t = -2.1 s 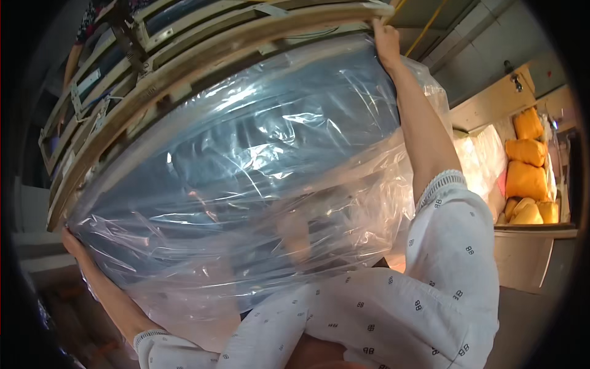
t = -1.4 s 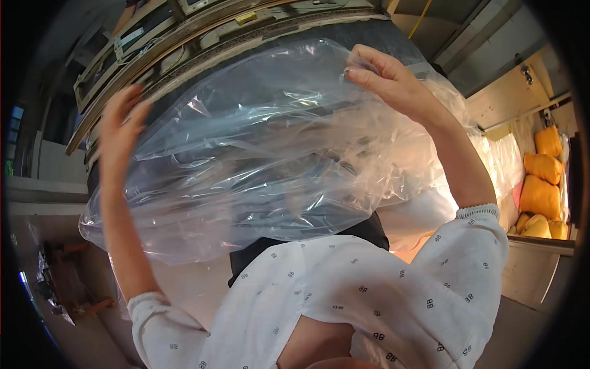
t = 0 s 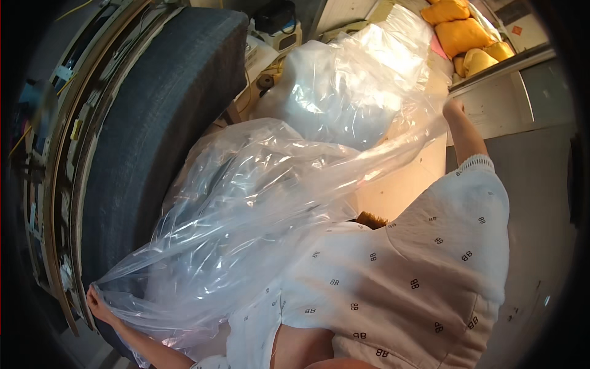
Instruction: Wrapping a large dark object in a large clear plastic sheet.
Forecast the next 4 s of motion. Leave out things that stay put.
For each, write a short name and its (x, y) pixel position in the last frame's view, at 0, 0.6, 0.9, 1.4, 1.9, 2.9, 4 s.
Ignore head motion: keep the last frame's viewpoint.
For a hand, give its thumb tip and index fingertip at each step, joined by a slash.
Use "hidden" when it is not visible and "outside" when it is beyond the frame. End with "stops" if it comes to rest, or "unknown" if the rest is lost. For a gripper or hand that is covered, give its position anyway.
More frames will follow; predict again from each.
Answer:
large clear plastic sheet: (254, 212) (218, 163) (185, 212) (186, 240) (178, 250) (185, 217) (173, 227)
left hand: (91, 289)/(91, 287) (135, 358)/(138, 356) (121, 341)/(126, 338) (97, 316)/(97, 317) (92, 312)/(93, 312) (114, 338)/(114, 337) outside
right hand: (447, 111)/(448, 108) (212, 37)/(203, 23) (195, 28)/(190, 16) (123, 160)/(115, 147) (305, 111)/(313, 123) (167, 95)/(169, 80) (140, 80)/(147, 73)

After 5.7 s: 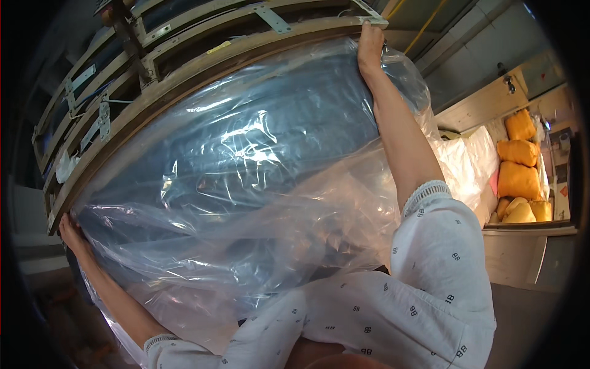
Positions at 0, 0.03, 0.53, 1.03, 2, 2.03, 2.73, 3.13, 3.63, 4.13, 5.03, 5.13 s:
large clear plastic sheet: (249, 184) (249, 184) (239, 231) (246, 256) (346, 251) (347, 250) (310, 257) (294, 258) (327, 247) (304, 178) (194, 259) (200, 234)
right hand: (363, 24)/(365, 30) (364, 23)/(365, 30) (327, 78)/(324, 75) (280, 194)/(265, 170) (351, 203)/(336, 158) (353, 204)/(337, 159) (315, 203)/(315, 190) (369, 247)/(366, 242) (468, 173)/(467, 171) (406, 87)/(410, 71) (167, 157)/(167, 150) (117, 237)/(118, 222)

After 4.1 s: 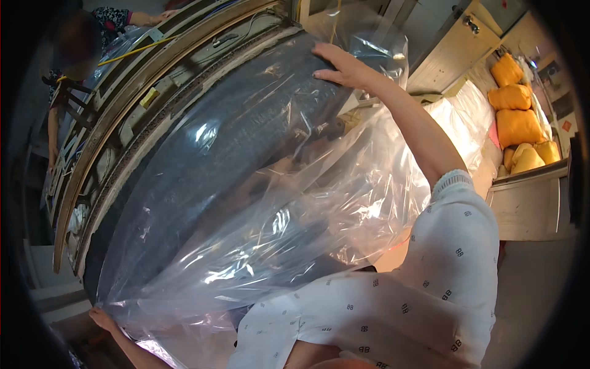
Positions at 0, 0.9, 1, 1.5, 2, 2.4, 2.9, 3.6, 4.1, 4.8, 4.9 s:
large clear plastic sheet: (254, 184) (175, 275) (186, 255) (157, 276) (233, 249) (237, 195) (251, 210) (241, 198) (232, 225) (209, 247) (181, 246)
left hand: (92, 307)/(92, 307) (81, 281)/(82, 280) (80, 277)/(81, 276) (82, 268)/(83, 266) (81, 270)/(80, 268) (82, 283)/(85, 284) (83, 287)/(84, 291) (84, 284)/(88, 283) (98, 335)/(100, 331) (106, 364)/(103, 360) (86, 347)/(84, 342)
right hand: (319, 65)/(321, 47) (121, 196)/(125, 191) (103, 261)/(107, 252) (125, 64)/(97, 102) (460, 106)/(453, 96) (356, 50)/(361, 40) (342, 68)/(351, 63) (325, 35)/(327, 35) (232, 121)/(221, 106) (224, 89)/(223, 88) (235, 19)/(230, 17)

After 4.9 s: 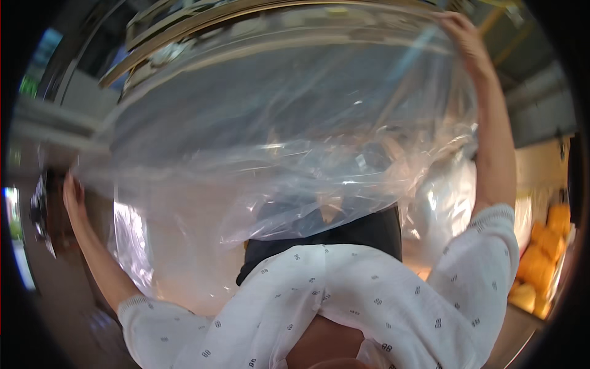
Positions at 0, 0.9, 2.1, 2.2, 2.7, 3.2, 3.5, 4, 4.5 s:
large clear plastic sheet: (286, 138) (264, 133) (220, 138) (219, 141) (223, 151) (320, 145) (344, 133) (333, 143) (332, 152)
left hand: (69, 179)/(70, 173) (129, 94)/(127, 97) (88, 140)/(94, 135) (88, 146)/(93, 142) (90, 156)/(93, 149) (146, 91)/(149, 85) (229, 84)/(225, 85) (145, 168)/(143, 167) (168, 212)/(165, 206)
right hand: (446, 20)/(440, 14) (455, 44)/(458, 45) (466, 75)/(471, 66) (467, 77)/(473, 67) (470, 92)/(471, 80) (433, 103)/(438, 83) (449, 75)/(463, 78) (415, 85)/(416, 63) (411, 52)/(411, 49)

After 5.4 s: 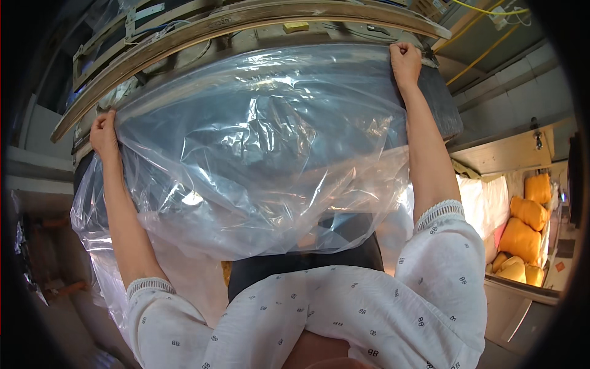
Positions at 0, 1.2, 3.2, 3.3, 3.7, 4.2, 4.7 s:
large clear plastic sheet: (258, 157) (261, 146) (278, 158) (280, 149) (282, 145) (290, 140) (273, 127)
left hand: (111, 110)/(111, 114) (251, 233)/(242, 196) (72, 141)/(69, 131) (83, 171)/(80, 168) (69, 194)/(67, 195) (78, 150)/(77, 150) (179, 111)/(177, 92)
right hand: (393, 47)/(398, 46) (423, 74)/(418, 77) (471, 174)/(472, 173) (492, 141)/(496, 142) (443, 89)/(461, 82) (430, 98)/(437, 84) (437, 154)/(438, 157)

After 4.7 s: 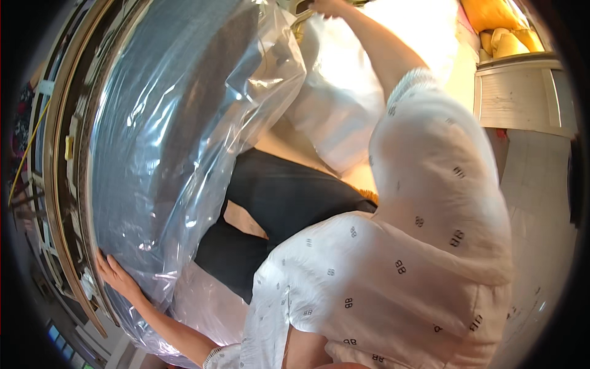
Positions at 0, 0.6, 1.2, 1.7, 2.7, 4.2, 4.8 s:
large clear plastic sheet: (180, 148) (182, 133) (184, 120) (153, 301) stops
large clear plastic sheet: (346, 88) (375, 71) (381, 87) (379, 107) outside (224, 326) (229, 322)
right hand: (317, 10)/(322, 11) (337, 73)/(351, 69) (442, 95)/(441, 97) (422, 116)/(407, 102) (321, 145)/(264, 72) (165, 321)/(145, 317) (161, 268)/(135, 266)

